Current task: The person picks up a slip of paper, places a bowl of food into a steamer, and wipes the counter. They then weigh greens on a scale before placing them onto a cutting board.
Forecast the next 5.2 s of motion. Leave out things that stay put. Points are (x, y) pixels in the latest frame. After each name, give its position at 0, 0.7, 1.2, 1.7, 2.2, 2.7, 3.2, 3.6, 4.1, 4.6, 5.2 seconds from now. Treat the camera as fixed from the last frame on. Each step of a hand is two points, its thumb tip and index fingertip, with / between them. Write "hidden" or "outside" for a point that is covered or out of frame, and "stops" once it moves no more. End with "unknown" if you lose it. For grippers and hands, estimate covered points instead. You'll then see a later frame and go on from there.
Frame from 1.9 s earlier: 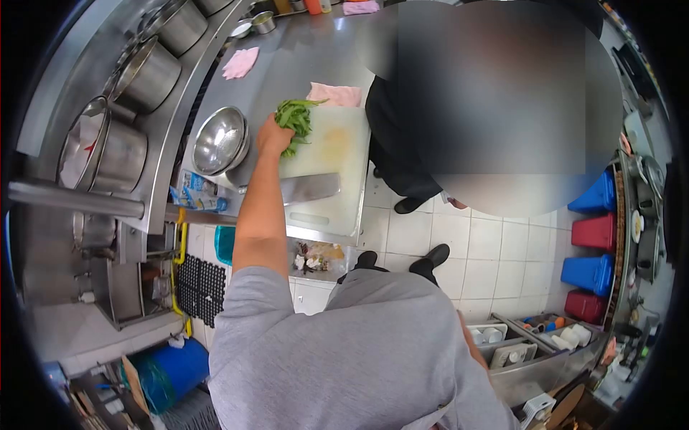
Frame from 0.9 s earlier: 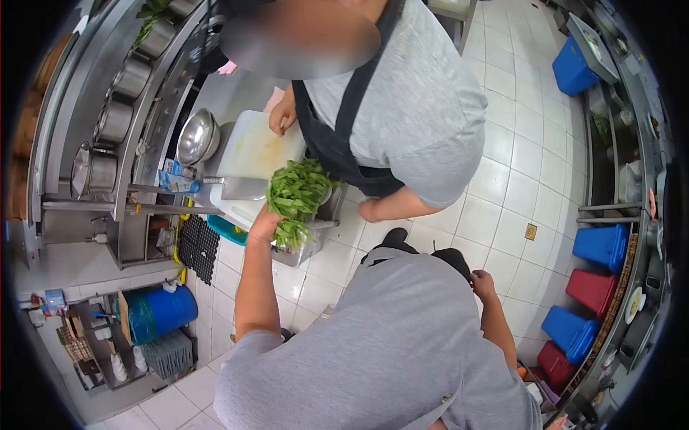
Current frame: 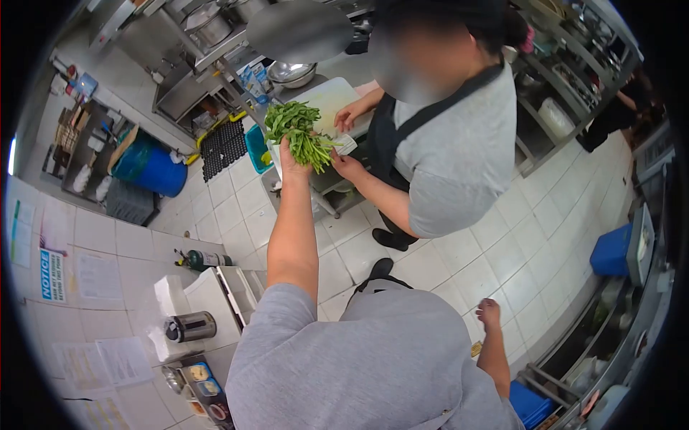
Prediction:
bunch of leafy greens: (298, 133) (302, 111) (334, 109) (331, 109) (331, 109) (331, 109) (331, 109) (331, 109) (331, 109) (331, 109) (337, 106)
small sprig of greens: hidden (374, 208) (374, 208) (374, 208) (374, 208) (374, 208) (374, 208) (379, 212) (376, 225) (361, 119) hidden
left hand: (288, 131)/(299, 125) (297, 104)/(304, 104) (336, 118)/(322, 94) (355, 253)/(347, 243) (352, 253)/(347, 249) (355, 221)/(350, 218) (378, 208)/(375, 203) (375, 205)/(375, 206) (375, 222)/(371, 220) (344, 109)/(342, 106) (344, 118)/(333, 94)
right hand: (482, 300)/(482, 299) (438, 307)/(442, 307) (435, 309)/(440, 307) (429, 318)/(431, 319) (400, 265)/(401, 264) (370, 282)/(382, 283) (359, 281)/(369, 286) (362, 282)/(370, 287) (372, 282)/(381, 284) (388, 266)/(396, 269) (413, 238)/(417, 240)

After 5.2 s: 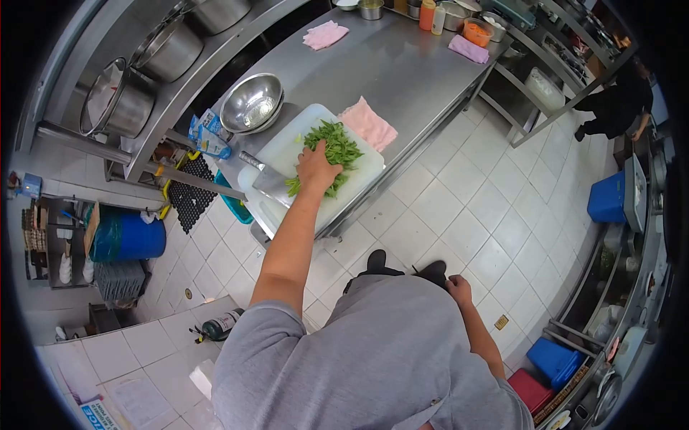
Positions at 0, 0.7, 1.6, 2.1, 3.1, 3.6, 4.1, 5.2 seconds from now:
bunch of leafy greens: (327, 154) (418, 112) (609, 135) (615, 113) (603, 57) (603, 44) (588, 22) (591, 30)
left hand: (344, 172)/(319, 139) (429, 110)/(426, 104) (612, 133)/(613, 137) (620, 112)/(617, 112) (609, 60)/(602, 52) (609, 46)/(603, 40) (595, 26)/(589, 18) (596, 31)/(588, 17)
right hand: (447, 281)/(450, 278) (510, 260)/(508, 261) (557, 235)/(555, 237) (607, 187)/(606, 192) (586, 29)/(585, 29) (583, 19)/(582, 18) (590, 29)/(589, 30) (593, 33)/(591, 34)

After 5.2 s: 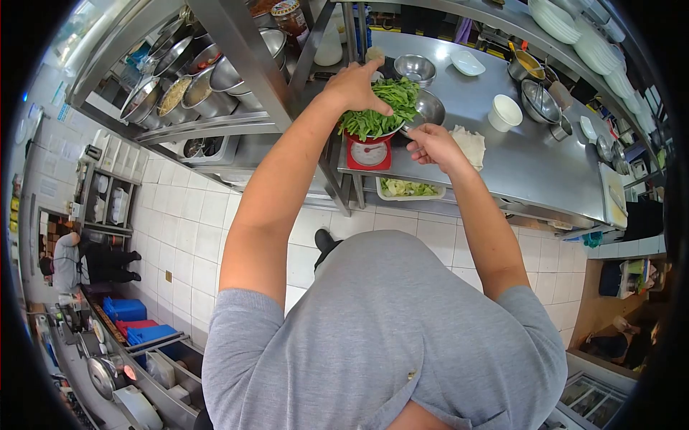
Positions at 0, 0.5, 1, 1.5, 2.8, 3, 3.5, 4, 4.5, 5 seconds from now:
bunch of leafy greens: (381, 109) (388, 102) (394, 59) (396, 57) (389, 110) (390, 110) (394, 108) (392, 92) (390, 46) (388, 50)
small steel bowl: (375, 120) (378, 121) (376, 106) (375, 111) (378, 122) (379, 123) (379, 123) (378, 120) stops
left hand: (387, 114)/(378, 59) (384, 124)/(383, 82) (385, 75)/(377, 38) (386, 72)/(379, 37) (392, 115)/(383, 62) (393, 115)/(381, 62) (389, 126)/(380, 74) (382, 108)/(378, 71) (380, 62)/(371, 24) (379, 61)/(369, 20)
right hand: (409, 130)/(411, 136) (394, 124)/(392, 129) (399, 116)/(397, 122) (397, 125)/(395, 133) (408, 129)/(407, 135) (412, 132)/(410, 138) (402, 129)/(400, 138) (398, 127)/(395, 133) (402, 124)/(401, 133) (413, 121)/(412, 133)

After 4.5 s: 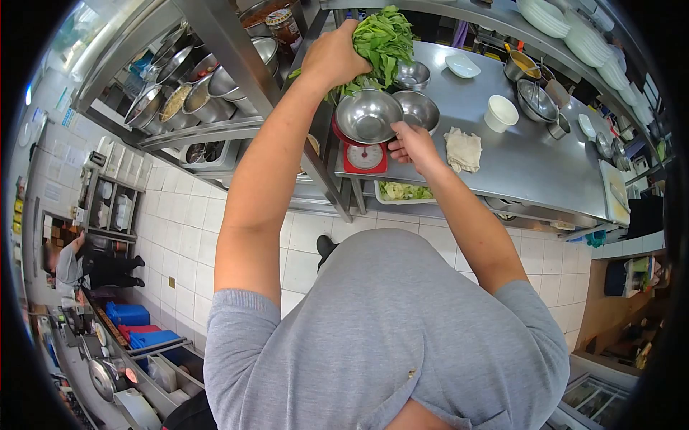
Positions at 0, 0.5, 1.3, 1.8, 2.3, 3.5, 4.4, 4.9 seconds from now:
bunch of leafy greens: (375, 48) (372, 53) (384, 114) (371, 117) (376, 115) (380, 96) (296, 202) (195, 232)
small steel bowl: (368, 116) (368, 120) (371, 128) (367, 126) (367, 126) (390, 132) (286, 221) (186, 243)
left hand: (367, 65)/(357, 29) (365, 64)/(354, 25) (372, 135)/(376, 93) (374, 114)/(371, 65) (378, 121)/(372, 75) (379, 109)/(388, 96) (288, 235)/(282, 228) (165, 249)/(168, 252)
right hand: (393, 126)/(393, 135) (405, 122)/(405, 135) (398, 133)/(399, 143) (405, 136)/(405, 148) (399, 141)/(400, 151) (412, 149)/(410, 152) (316, 223)/(320, 231) (205, 237)/(207, 240)

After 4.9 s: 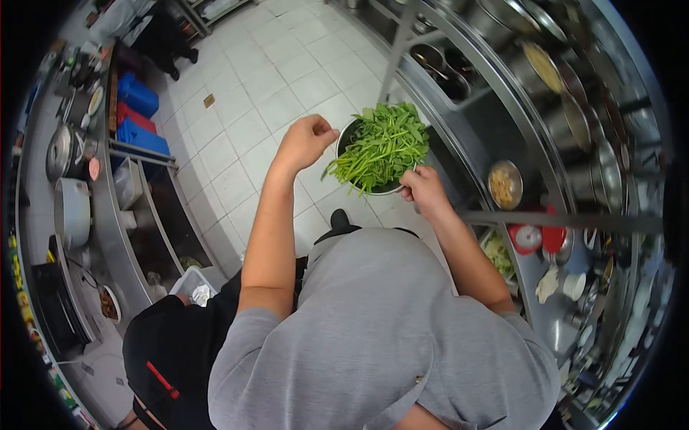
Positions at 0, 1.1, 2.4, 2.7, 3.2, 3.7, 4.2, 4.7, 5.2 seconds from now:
bunch of leafy greens: (382, 147) (233, 16) outside outside outside outside outside outside outside
small steel bowl: (374, 157) (239, 27) outside outside outside outside outside stops
left hand: (336, 132)/(329, 134) (228, 35)/(226, 35) outside outside outside outside outside outside outside
right hand: (403, 176)/(401, 182) (242, 19)/(244, 19) outside outside outside outside outside outside outside

